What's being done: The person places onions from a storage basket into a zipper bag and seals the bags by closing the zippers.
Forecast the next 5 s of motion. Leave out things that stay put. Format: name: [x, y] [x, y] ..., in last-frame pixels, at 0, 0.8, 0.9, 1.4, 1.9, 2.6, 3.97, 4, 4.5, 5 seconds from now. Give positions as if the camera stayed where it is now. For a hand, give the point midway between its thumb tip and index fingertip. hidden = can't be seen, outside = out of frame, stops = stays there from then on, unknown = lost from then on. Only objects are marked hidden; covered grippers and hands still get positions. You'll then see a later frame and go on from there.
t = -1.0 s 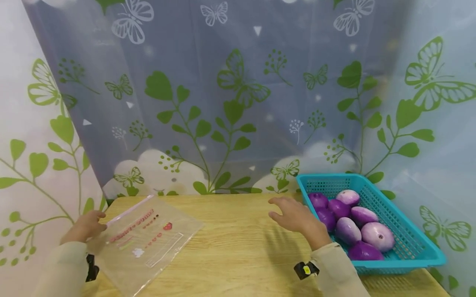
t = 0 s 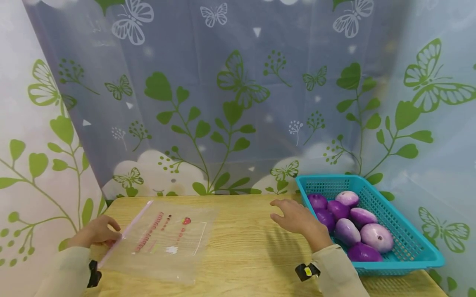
clear zipper bag with pink seal: [160, 241] [183, 239] [189, 239] [202, 236] [209, 236] [217, 230] [204, 237] [204, 237] [211, 239] [208, 244]
left hand: [127, 229] [145, 236] [150, 234] [161, 229] [173, 234] [189, 234] [219, 220] [220, 219] [229, 217] [229, 219]
right hand: [269, 208] [270, 208] [270, 208] [270, 208] [270, 209] [270, 210] [259, 216] [258, 216] [248, 216] [244, 222]

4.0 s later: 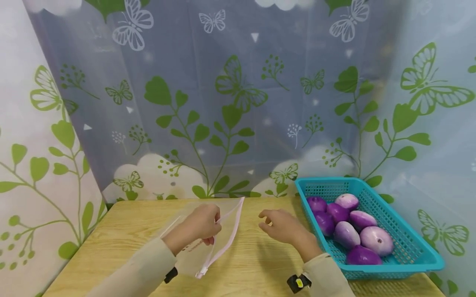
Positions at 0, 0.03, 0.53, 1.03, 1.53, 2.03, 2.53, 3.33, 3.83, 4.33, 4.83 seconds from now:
clear zipper bag with pink seal: [202, 239] [202, 239] [209, 242] [206, 246] [201, 244] [198, 246] [195, 246] [192, 238] [195, 232] [202, 238] [210, 243]
left hand: [218, 222] [219, 222] [228, 220] [227, 222] [229, 208] [229, 222] [231, 228] [231, 214] [229, 209] [225, 201] [226, 204]
right hand: [258, 219] [257, 218] [247, 219] [243, 225] [243, 229] [242, 230] [242, 230] [248, 238] [250, 235] [245, 218] [245, 218]

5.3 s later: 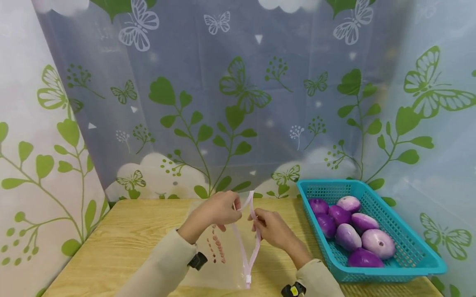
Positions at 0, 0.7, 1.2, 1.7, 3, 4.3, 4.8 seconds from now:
clear zipper bag with pink seal: [216, 247] [216, 247] [217, 243] [219, 247] [220, 257] [216, 249] [214, 248]
left hand: [239, 210] [237, 214] [238, 209] [239, 214] [235, 230] [238, 219] [238, 218]
right hand: [250, 218] [250, 218] [253, 218] [254, 219] [255, 227] [252, 218] [252, 216]

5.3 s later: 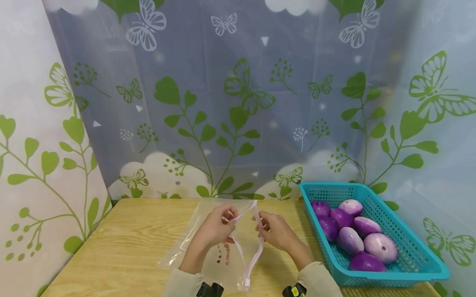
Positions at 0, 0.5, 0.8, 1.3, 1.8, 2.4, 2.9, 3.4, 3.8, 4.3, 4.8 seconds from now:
clear zipper bag with pink seal: [215, 247] [212, 244] [210, 244] [211, 243] [208, 239] [211, 243] stops
left hand: [236, 219] [230, 215] [230, 214] [229, 216] [225, 213] [227, 213] [231, 215] stops
right hand: [254, 221] [256, 226] [250, 228] [242, 230] [246, 234] [245, 224] [248, 224] [249, 221] [256, 224] [258, 220] [251, 224]

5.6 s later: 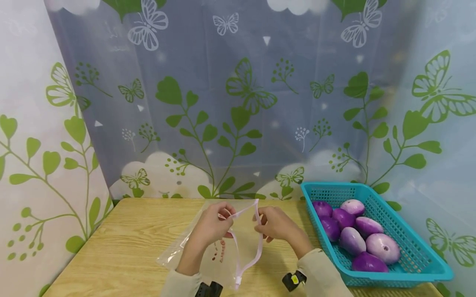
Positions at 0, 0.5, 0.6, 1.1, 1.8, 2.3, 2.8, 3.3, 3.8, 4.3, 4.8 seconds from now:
right hand: [254, 222] [261, 220] [261, 220] [264, 219] [281, 209] [299, 201] [317, 199] [319, 209] [318, 215] stops

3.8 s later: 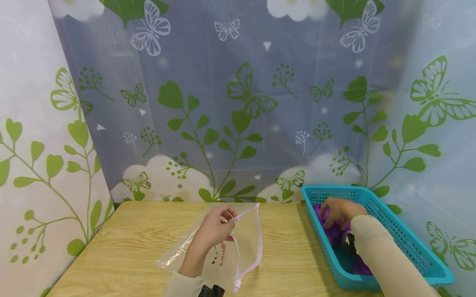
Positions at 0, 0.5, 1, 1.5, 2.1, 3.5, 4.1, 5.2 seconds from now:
purple and white onion: [333, 233] [334, 234] [334, 234] [334, 234] [331, 221] [341, 249] [341, 246] [322, 218]
right hand: [319, 218] [318, 221] [318, 221] [319, 222] [322, 212] [325, 235] [331, 239] [315, 208]

